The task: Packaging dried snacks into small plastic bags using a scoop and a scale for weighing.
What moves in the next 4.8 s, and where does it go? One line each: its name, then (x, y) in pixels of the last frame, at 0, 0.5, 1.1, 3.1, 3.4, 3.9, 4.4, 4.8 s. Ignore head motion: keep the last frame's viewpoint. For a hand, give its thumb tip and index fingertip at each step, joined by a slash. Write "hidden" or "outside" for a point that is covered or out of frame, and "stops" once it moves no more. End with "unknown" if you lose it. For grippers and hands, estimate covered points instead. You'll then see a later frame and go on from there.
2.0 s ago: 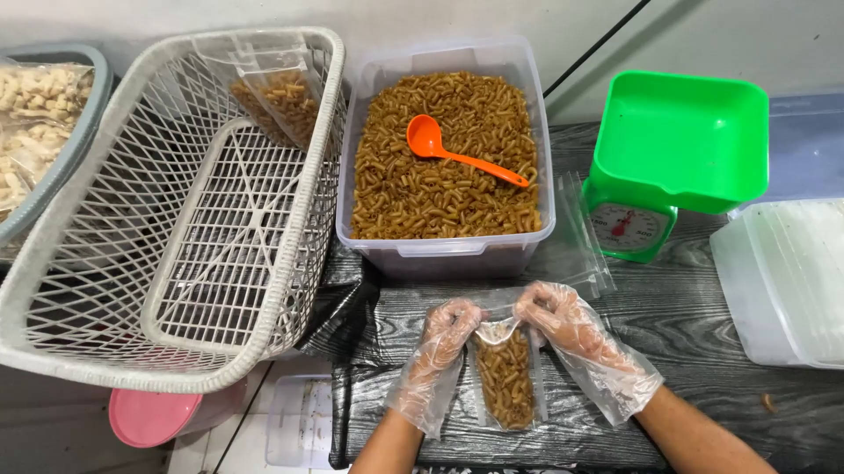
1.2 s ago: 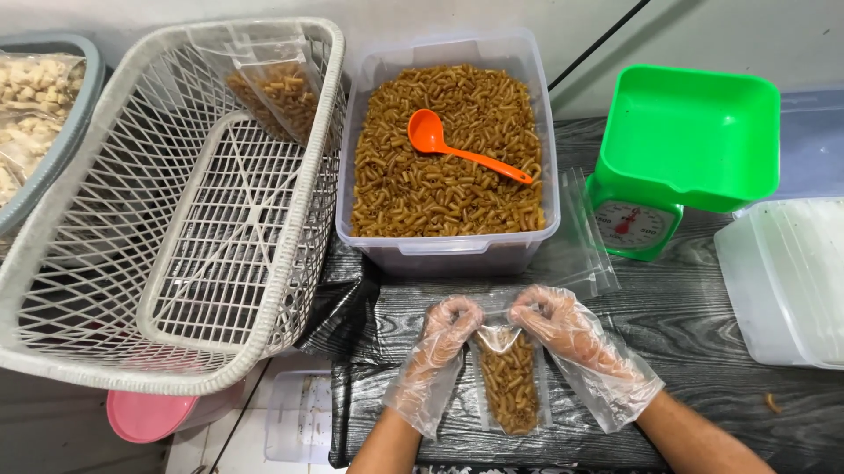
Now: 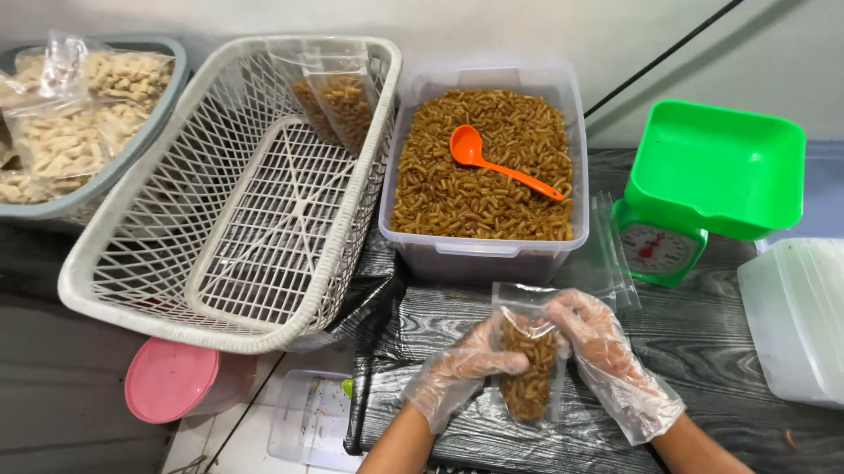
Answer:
clear zip bag filled with brown snacks: (527, 355) (526, 349) (361, 206) (347, 98) stops
small clear zip bag: hidden hidden hidden (583, 273) (607, 295) (610, 369) (591, 382) (528, 363)
left hand: (526, 364)/(544, 313) (530, 370)/(546, 329) (338, 279)/(373, 240) (529, 348)/(543, 294) (577, 358)/(578, 304) (608, 404)/(636, 333) (619, 444)/(572, 321) (541, 370)/(493, 318)
right hand: (547, 308)/(547, 320) (546, 318)/(542, 327) (397, 179)/(382, 183) (652, 310)/(640, 278) (653, 334)/(609, 313) (642, 351)/(651, 376) (604, 352)/(591, 364) (549, 414)/(532, 363)

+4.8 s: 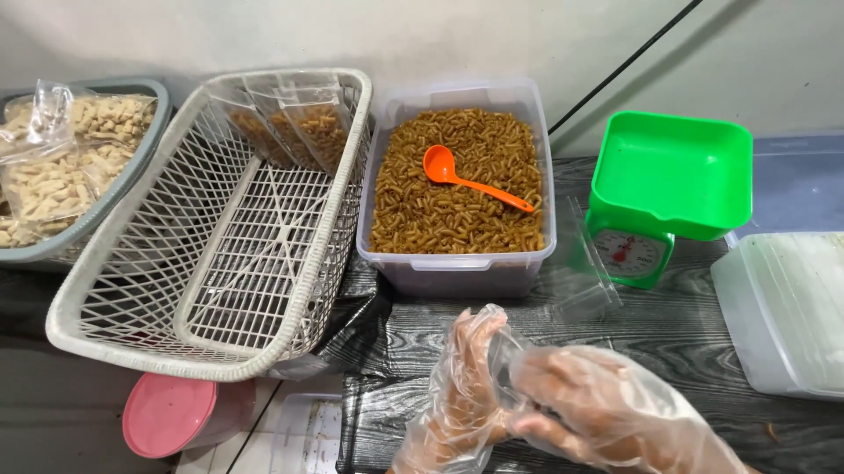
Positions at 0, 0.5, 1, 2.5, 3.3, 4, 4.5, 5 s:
small clear zip bag: (501, 373) (467, 361) (400, 294) (403, 293) (409, 290) stops
orange plastic scoop: (463, 182) (463, 182) (463, 182) (484, 219) (435, 246) (511, 202) (485, 225) (450, 224)
left hand: (518, 379)/(473, 330) (495, 383)/(467, 301) (437, 278)/(384, 235) (437, 282)/(394, 240) (436, 278)/(375, 240) (438, 274)/(400, 246) stops
right hand: (525, 422)/(510, 373) (515, 375)/(504, 375) (503, 197)/(502, 200) (529, 194)/(511, 208) (501, 301)/(474, 292) (539, 210)/(522, 209) (523, 204)/(513, 218) (524, 249)/(506, 248)

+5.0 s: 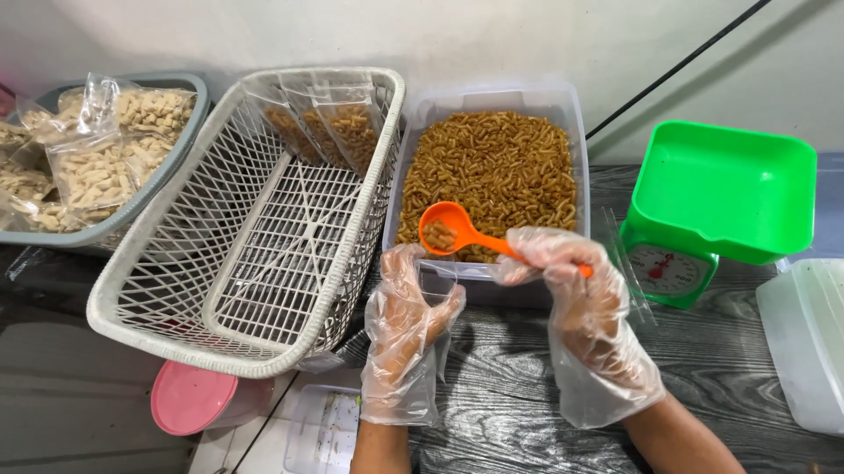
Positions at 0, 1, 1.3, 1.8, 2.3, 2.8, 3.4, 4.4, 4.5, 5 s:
orange plastic scoop: (477, 238) (542, 212) (545, 233) (534, 238) (482, 242) (456, 252) (487, 222) (498, 236) (497, 235) (486, 239)
left hand: (462, 289)/(422, 251) (461, 287)/(423, 252) (460, 290)/(423, 254) (461, 294)/(424, 255) (459, 294)/(424, 254) (459, 297)/(397, 254) (462, 288)/(419, 251) stops
right hand: (554, 269)/(535, 266) (588, 251)/(565, 225) (585, 236)/(565, 255) (587, 215)/(574, 229) (547, 253)/(537, 257) (528, 333)/(502, 322) (517, 266)/(494, 259) (546, 225)/(539, 235) (548, 225)/(541, 236) (572, 265)/(555, 262)

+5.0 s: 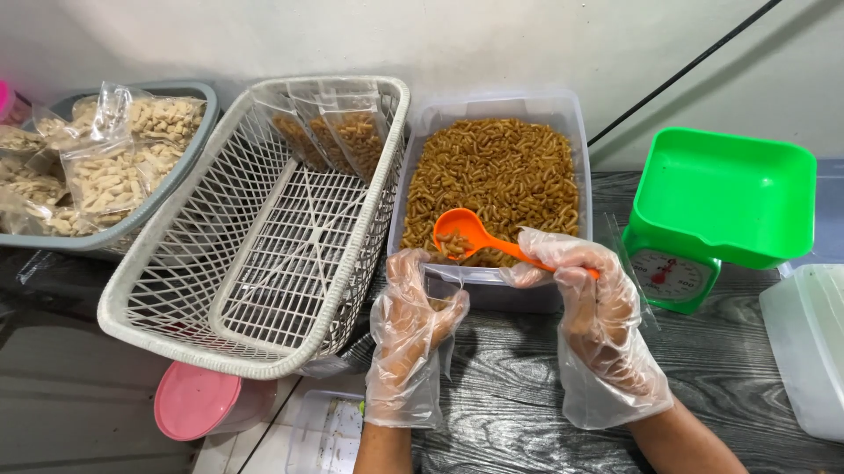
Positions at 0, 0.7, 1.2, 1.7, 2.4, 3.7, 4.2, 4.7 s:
orange plastic scoop: (489, 241) (472, 253) (467, 255) (563, 189) (576, 242) (467, 259) (480, 245) (540, 236)
right hand: (574, 266)/(557, 263) (547, 316)/(521, 300) (534, 328)/(510, 318) (569, 228)/(558, 224) (636, 224)/(614, 231) (544, 322)/(521, 309) (554, 299)/(542, 293) (576, 258)/(555, 238)

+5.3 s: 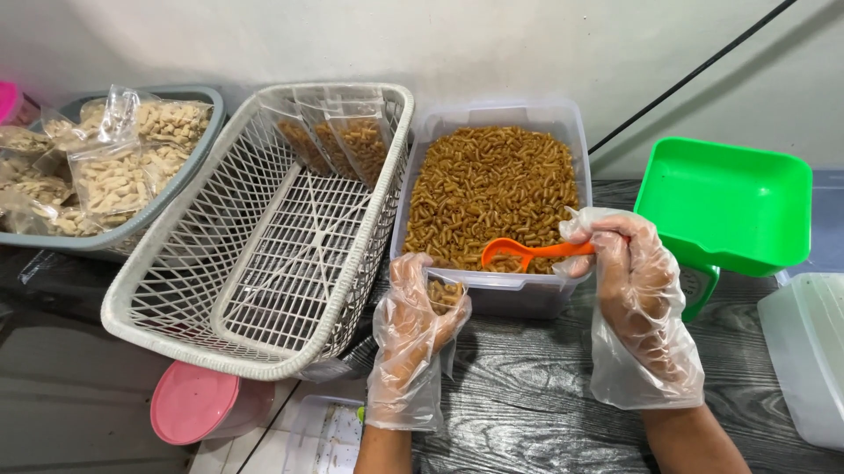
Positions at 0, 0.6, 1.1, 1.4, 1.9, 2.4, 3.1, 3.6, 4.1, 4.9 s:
orange plastic scoop: (534, 252) (531, 244) (504, 257) (504, 258) (504, 257) (504, 256) (486, 259) (484, 262) (484, 265) (523, 228)
right hand: (598, 231)/(587, 231) (591, 242)/(591, 248) (570, 263)/(571, 270) (568, 275)/(570, 280) (575, 274)/(574, 274) (580, 272)/(578, 270) (539, 342)/(526, 328) (527, 355)/(514, 329) (531, 355)/(522, 343) (527, 251)/(526, 237)

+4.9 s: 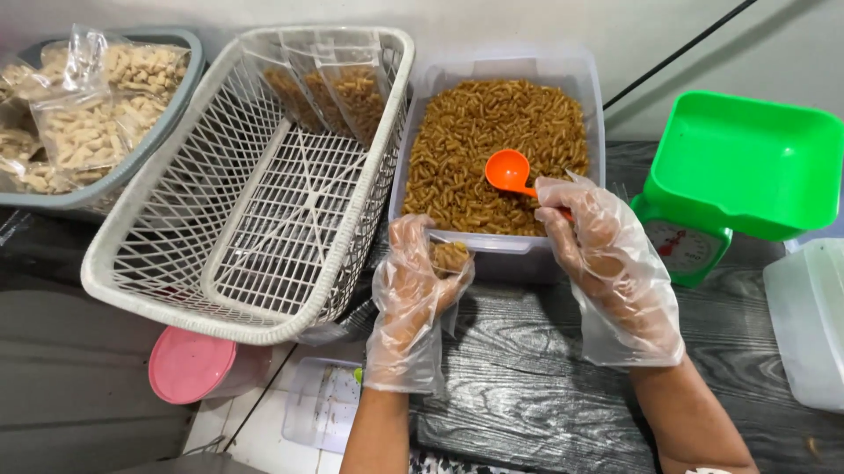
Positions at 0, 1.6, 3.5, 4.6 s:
small clear zip bag: (447, 263) (473, 338) (433, 268) (448, 282)
orange plastic scoop: (530, 190) (530, 196) (523, 180) (512, 185)
left hand: (471, 266)/(432, 226) (489, 353)/(457, 300) (449, 252)/(430, 245) (466, 270)/(442, 252)
right hand: (538, 213)/(537, 197) (679, 412)/(654, 384) (544, 198)/(550, 178) (552, 163)/(561, 154)

